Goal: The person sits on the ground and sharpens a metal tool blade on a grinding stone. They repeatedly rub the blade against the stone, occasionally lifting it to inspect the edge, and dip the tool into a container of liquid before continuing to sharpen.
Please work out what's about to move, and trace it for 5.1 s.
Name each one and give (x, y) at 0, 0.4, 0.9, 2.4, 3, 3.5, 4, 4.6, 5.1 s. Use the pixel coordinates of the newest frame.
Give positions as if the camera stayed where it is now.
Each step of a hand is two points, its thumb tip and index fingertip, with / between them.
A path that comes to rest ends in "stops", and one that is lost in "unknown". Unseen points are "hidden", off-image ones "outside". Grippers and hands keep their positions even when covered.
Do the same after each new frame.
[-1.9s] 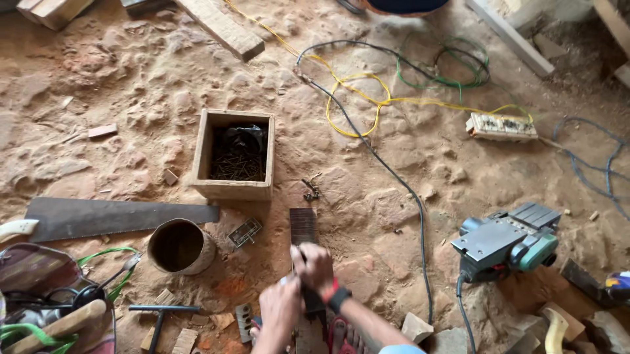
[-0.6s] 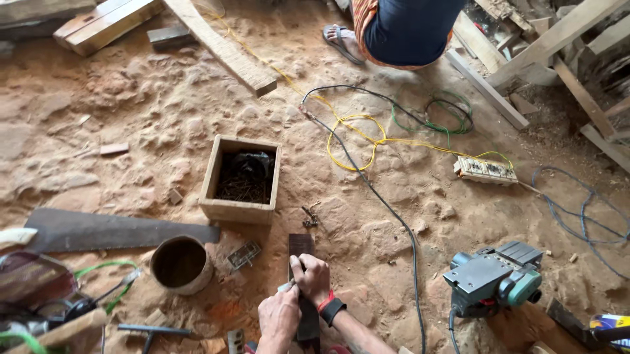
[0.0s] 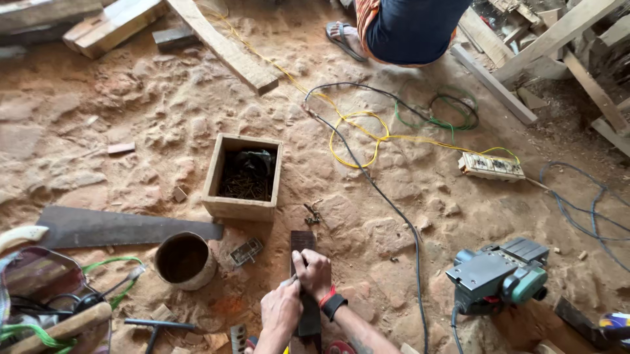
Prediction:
flat metal tool blade: (293, 278) (293, 287) (295, 318) (290, 303) (290, 314) (287, 291) (285, 276) (288, 277) (290, 272)
left hand: (295, 296)/(297, 292) (291, 302)/(294, 296) (295, 337)/(297, 328) (294, 319)/(295, 314) (297, 316)/(300, 309) (290, 304)/(294, 299) (286, 291)/(289, 290) (289, 296)/(291, 294) (289, 287)/(292, 285)
right hand: (294, 252)/(304, 264) (293, 259)/(302, 271) (295, 288)/(305, 301) (294, 272)/(301, 283) (292, 283)/(301, 295) (290, 263)/(297, 273) (289, 246)/(297, 259) (293, 249)/(301, 263) (293, 242)/(300, 256)

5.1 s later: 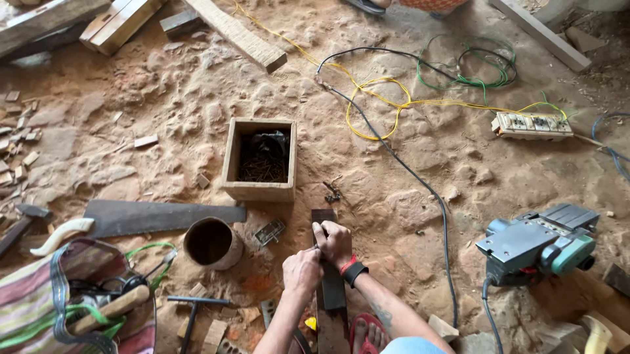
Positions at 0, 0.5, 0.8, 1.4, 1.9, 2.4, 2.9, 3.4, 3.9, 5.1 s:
flat metal tool blade: (315, 249) (313, 252) (315, 300) (314, 304) (315, 300) (315, 285) (310, 268) (307, 257) stops
left hand: (315, 262)/(318, 261) (313, 267)/(315, 266) (323, 313)/(324, 303) (320, 323)/(324, 303) (318, 314)/(321, 304) (322, 308)/(322, 289) (312, 287)/(310, 279) (309, 272)/(307, 269) (305, 278)/(303, 275) (309, 278)/(308, 274)
right hand: (315, 219)/(324, 232) (312, 226)/(321, 238) (317, 269)/(328, 281) (317, 271)/(326, 283) (318, 268)/(326, 282) (317, 256)/(327, 270) (310, 242)/(319, 259) (309, 230)/(316, 241) (305, 231)/(312, 241) (309, 233)/(316, 246)

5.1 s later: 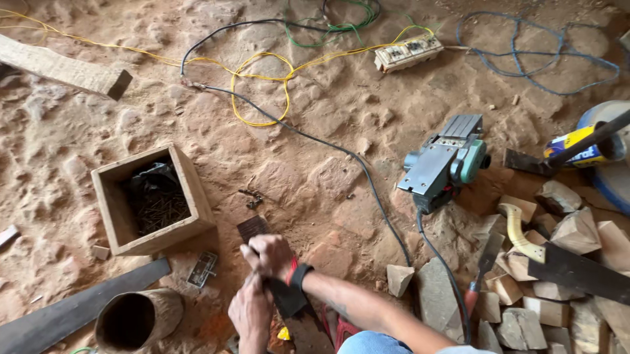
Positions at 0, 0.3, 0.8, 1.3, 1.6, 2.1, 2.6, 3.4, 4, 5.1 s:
flat metal tool blade: (255, 273) (277, 309) (278, 317) (280, 306) (262, 266) (271, 274) (279, 292) (261, 258) stops
left hand: (267, 285)/(264, 281) (288, 313)/(287, 308) (296, 327)/(290, 305) (292, 313)/(290, 307) (272, 277)/(271, 273) (285, 286)/(285, 283) (295, 308)/(288, 279) (271, 271)/(272, 266) (273, 274)/(275, 267) (271, 259)/(266, 250)
right hand: (242, 247)/(257, 255) (263, 284)/(276, 289) (266, 288)/(282, 294) (265, 280)/(279, 284) (248, 242)/(263, 248) (259, 250)/(273, 256) (271, 265)/(287, 271) (250, 233)/(264, 238) (250, 238)/(265, 243) (251, 239)/(266, 243)

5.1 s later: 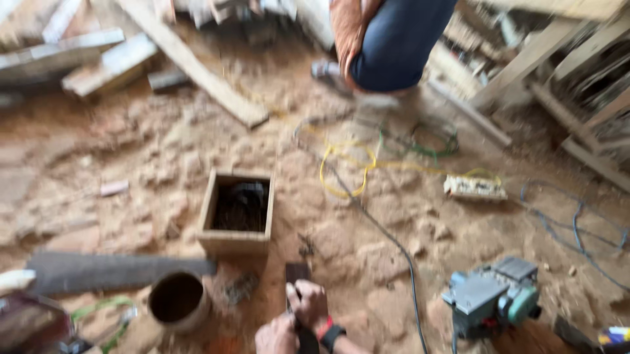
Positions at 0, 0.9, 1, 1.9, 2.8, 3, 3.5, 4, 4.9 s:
flat metal tool blade: (290, 312) outside (291, 345) (290, 334) (288, 315) (290, 330) (289, 311) (284, 314) outside
left hand: (297, 315)/(296, 304) outside outside (298, 352)/(301, 338) (295, 326)/(298, 317) (300, 344)/(302, 332) (291, 328)/(293, 321) (287, 329)/(291, 321) outside
right hand: (289, 286)/(299, 296) (295, 328)/(304, 340) (295, 314)/(304, 327) (294, 303)/(299, 313) (291, 287)/(301, 300) (292, 298)/(302, 310) (290, 281)/(300, 294) (286, 286)/(294, 296) (291, 333)/(303, 345)

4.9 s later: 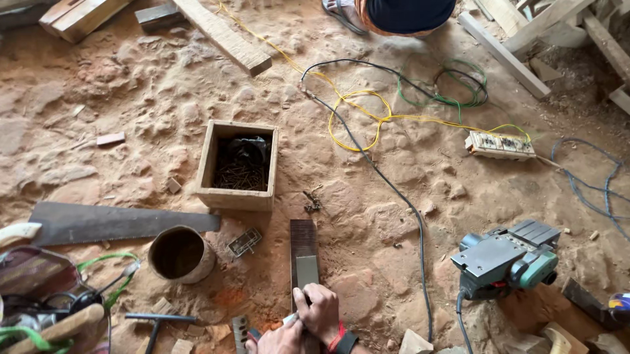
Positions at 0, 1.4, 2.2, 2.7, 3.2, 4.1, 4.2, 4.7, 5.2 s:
flat metal tool blade: (292, 318) (290, 264) (289, 308) (294, 282) (301, 257) (302, 294) (305, 265) (298, 289) (303, 305)
left hand: (304, 332)/(308, 315) (297, 274)/(297, 267) (295, 329)/(299, 304) (302, 297)/(302, 294) (306, 270)/(306, 268) (310, 315)/(308, 308) (306, 282)/(306, 280) (306, 305)/(304, 305) (307, 325)/(308, 318)
right hand: (296, 285)/(307, 296) (291, 236)/(300, 248) (295, 276)/(306, 290) (296, 248)/(306, 261) (298, 228)/(311, 242) (305, 264)/(313, 279) (303, 238)/(313, 254) (301, 258)/(311, 272) (300, 275)/(310, 287)

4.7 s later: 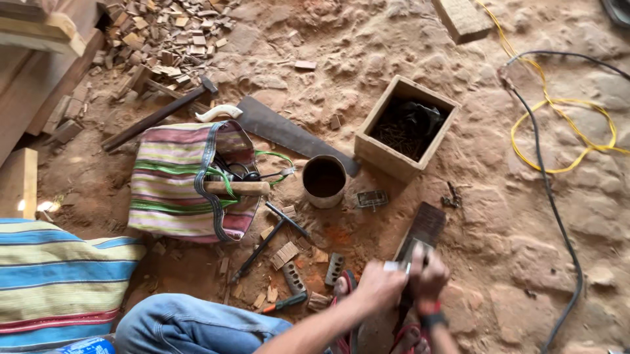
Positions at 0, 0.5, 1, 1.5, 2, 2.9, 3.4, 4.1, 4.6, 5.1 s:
flat metal tool blade: (400, 267) (397, 284) (393, 284) (400, 269) (407, 253) (384, 273) (374, 295) (386, 267) (388, 277) (394, 283)
left hand: (399, 286)/(397, 284) (392, 302)/(396, 298) (393, 305)/(392, 299) (399, 285)/(402, 281) (404, 272)/(405, 271) (371, 289)/(373, 282) (369, 310)/(382, 297) (379, 283)/(379, 279) (387, 296)/(394, 282) (403, 295)/(411, 283)
right hand: (418, 243)/(420, 261) (410, 257)/(412, 273) (411, 255)/(410, 272) (417, 240)/(420, 258) (426, 227)/(428, 247) (411, 250)/(413, 266) (400, 270)/(401, 289) (407, 243)/(408, 260) (407, 254)/(410, 269) (413, 253)/(417, 269)

